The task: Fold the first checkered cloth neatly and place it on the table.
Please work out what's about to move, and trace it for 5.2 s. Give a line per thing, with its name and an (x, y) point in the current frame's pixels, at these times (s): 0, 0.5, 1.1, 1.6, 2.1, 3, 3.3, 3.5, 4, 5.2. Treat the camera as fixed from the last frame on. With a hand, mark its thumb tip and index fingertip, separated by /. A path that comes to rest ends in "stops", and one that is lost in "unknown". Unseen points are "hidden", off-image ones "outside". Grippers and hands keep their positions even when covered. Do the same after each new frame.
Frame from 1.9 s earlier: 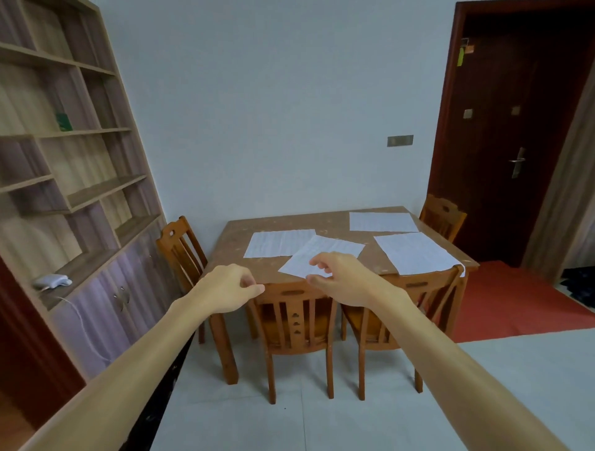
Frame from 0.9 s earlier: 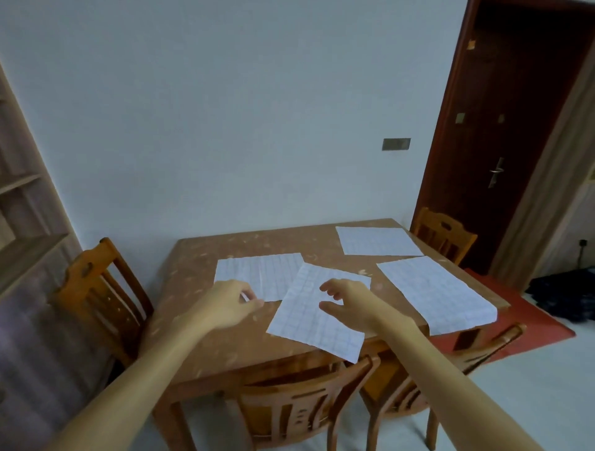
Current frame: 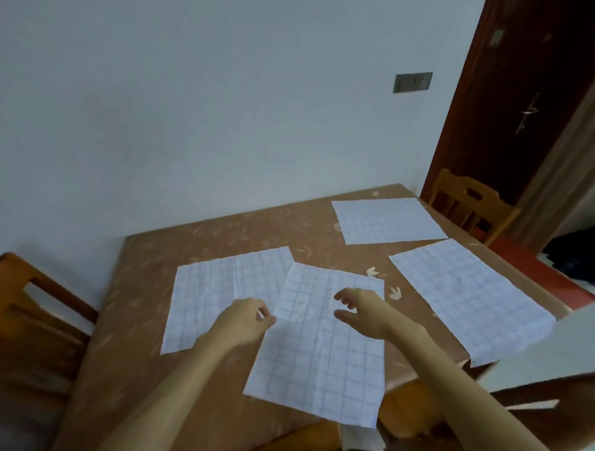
white checkered cloth: (324, 335) (324, 335) (330, 335) (330, 341) (329, 314) (303, 229) (278, 207) (263, 156) (249, 195) (225, 167)
left hand: (277, 316)/(270, 320) (302, 307)/(297, 306) (331, 278)/(333, 267) (331, 276)/(329, 272) (293, 253)/(293, 250) (235, 164)/(217, 175) (187, 121)/(149, 133) (140, 46)/(120, 40) (178, 115)/(178, 114) (97, 118)/(109, 127)
right hand: (335, 310)/(336, 297) (361, 309)/(360, 304) (363, 281)/(363, 275) (361, 281)/(362, 281) (366, 254)/(363, 250) (353, 157)/(366, 156) (342, 102)/(357, 105) (341, 11)/(355, 3) (335, 90)/(337, 78) (316, 100)/(308, 87)

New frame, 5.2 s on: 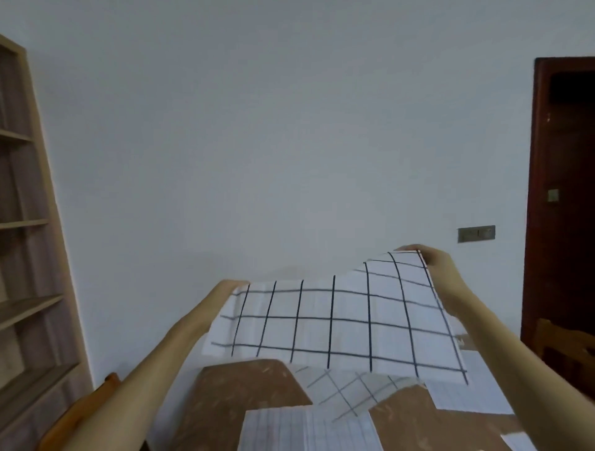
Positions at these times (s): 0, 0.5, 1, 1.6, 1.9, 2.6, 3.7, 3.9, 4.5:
white checkered cloth: (335, 321) (344, 320) (333, 320) (324, 321) (315, 318) (346, 356) (337, 331) (334, 329) (324, 351)
left hand: (249, 281)/(258, 288) (247, 281)/(250, 273) (231, 272)/(241, 261) (221, 273)/(227, 267) (205, 269)/(226, 267) (331, 307)/(331, 301) (288, 318)/(285, 297) (283, 304)/(273, 282) (276, 323)/(272, 303)
right hand: (404, 270)/(398, 262) (428, 273)/(416, 256) (417, 263)/(399, 244) (412, 265)/(397, 259) (408, 258)/(389, 260) (333, 272)/(327, 237) (373, 297)/(380, 309) (376, 299)/(384, 297) (366, 322)/(367, 299)

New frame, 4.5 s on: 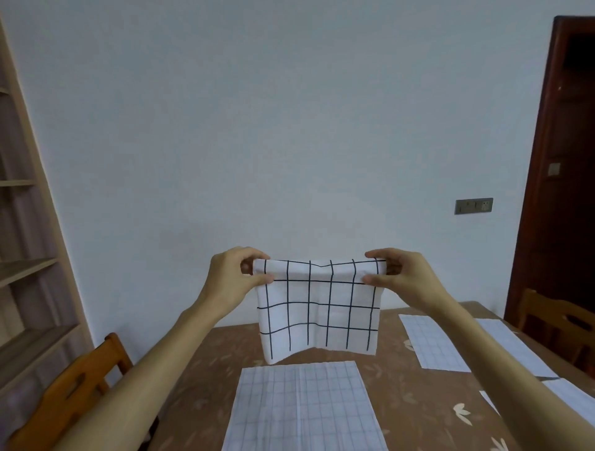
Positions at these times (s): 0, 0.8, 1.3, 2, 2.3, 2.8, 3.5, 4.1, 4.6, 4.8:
white checkered cloth: (319, 307) (334, 303) (317, 282) (325, 280) (326, 284) (319, 276) (337, 308) (311, 348) (309, 443) outside
left hand: (271, 280)/(268, 261) (319, 277)/(315, 273) (289, 256)/(290, 247) (299, 274)/(293, 260) (298, 272)/(303, 260) (288, 267)/(292, 258) (272, 281)/(288, 286) (277, 332)/(269, 312) (282, 435)/(284, 428) outside
right hand: (362, 280)/(364, 258) (326, 263)/(328, 242) (344, 267)/(339, 261) (337, 265)/(335, 260) (335, 263)/(335, 260) (342, 277)/(336, 277) (374, 278)/(361, 283) (337, 344)/(336, 340) (336, 439)/(336, 438) outside

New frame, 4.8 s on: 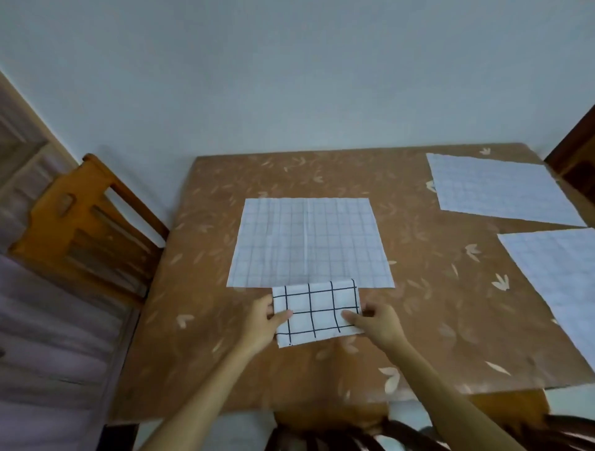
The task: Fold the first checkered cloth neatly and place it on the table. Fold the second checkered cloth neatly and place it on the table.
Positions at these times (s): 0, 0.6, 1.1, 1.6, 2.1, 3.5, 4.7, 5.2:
white checkered cloth: (317, 312) (315, 355) (320, 356) (320, 356) (320, 356) hidden hidden hidden
white checkered cloth: (309, 241) (309, 241) (309, 241) (311, 237) (315, 236) (414, 231) (333, 168) (352, 196)
left hand: (290, 313)/(290, 301) (285, 354)/(275, 331) (297, 307)/(295, 297) (336, 292)/(335, 280) (331, 284)/(329, 268) (354, 159)/(358, 152) (138, 66)/(147, 54) (155, 52)/(203, 17)
right hand: (345, 316)/(354, 323) (340, 355)/(356, 348) (364, 311)/(375, 307) (381, 276)/(391, 276) (364, 254)/(364, 257) (559, 159)/(534, 164) (555, 91)/(541, 88) (496, 21)/outside

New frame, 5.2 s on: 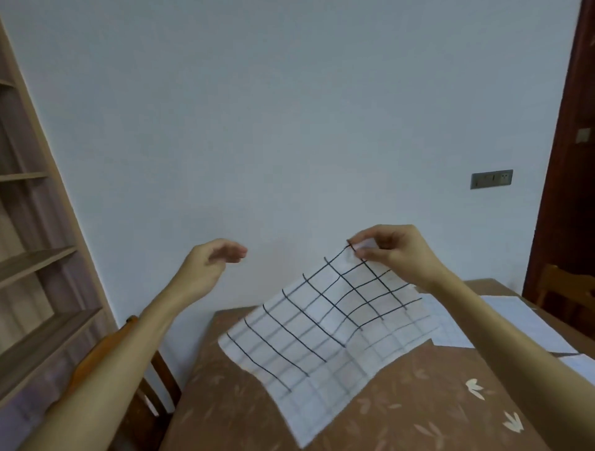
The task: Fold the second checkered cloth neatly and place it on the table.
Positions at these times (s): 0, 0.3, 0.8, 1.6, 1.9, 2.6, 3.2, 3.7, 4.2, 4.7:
white checkered cloth: (325, 335) (329, 335) (302, 323) (313, 318) (329, 316) (311, 320) (310, 327) (319, 310) (310, 299) (309, 319)
left hand: (217, 269)/(240, 255) (333, 280)/(318, 247) (298, 263)/(287, 247) (284, 254)/(272, 242) (281, 259)/(277, 243) (275, 261)/(267, 244) (265, 237)/(255, 243) (262, 239)/(243, 228) (273, 282)/(271, 273) (270, 273)/(268, 264)
right hand: (358, 252)/(353, 243) (323, 257)/(313, 215) (343, 273)/(354, 272) (344, 269)/(344, 255) (350, 258)/(359, 270) (360, 242)/(380, 271) (356, 251)/(368, 273) (341, 272)/(355, 285) (345, 294)/(354, 289) (346, 293)/(343, 256)

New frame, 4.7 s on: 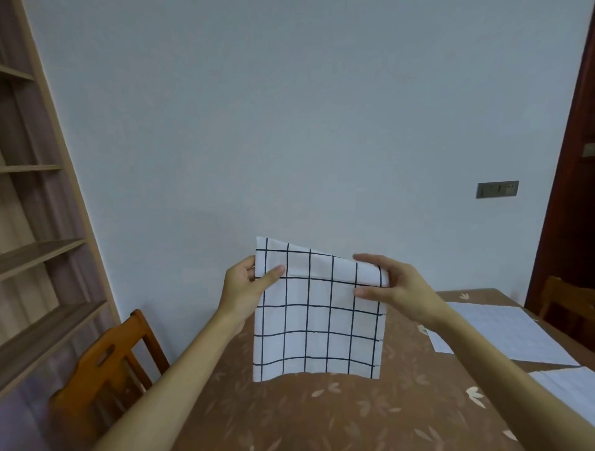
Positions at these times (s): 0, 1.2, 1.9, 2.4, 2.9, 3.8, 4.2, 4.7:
white checkered cloth: (319, 314) (329, 308) (329, 318) (326, 323) (342, 318) (335, 292) (336, 304) (326, 288)
left hand: (282, 268)/(280, 260) (270, 254)/(270, 261) (266, 263)/(268, 276) (273, 287)/(271, 272) (298, 294)/(300, 287) (293, 272)/(303, 270) (314, 268)/(297, 268) (305, 260)/(300, 262)
right hand: (355, 291)/(353, 255) (377, 255)/(373, 242) (373, 274)/(371, 264) (373, 283)/(373, 273) (365, 271)/(366, 275) (370, 266)/(356, 272) (352, 259)/(350, 262) (352, 265)/(350, 279)

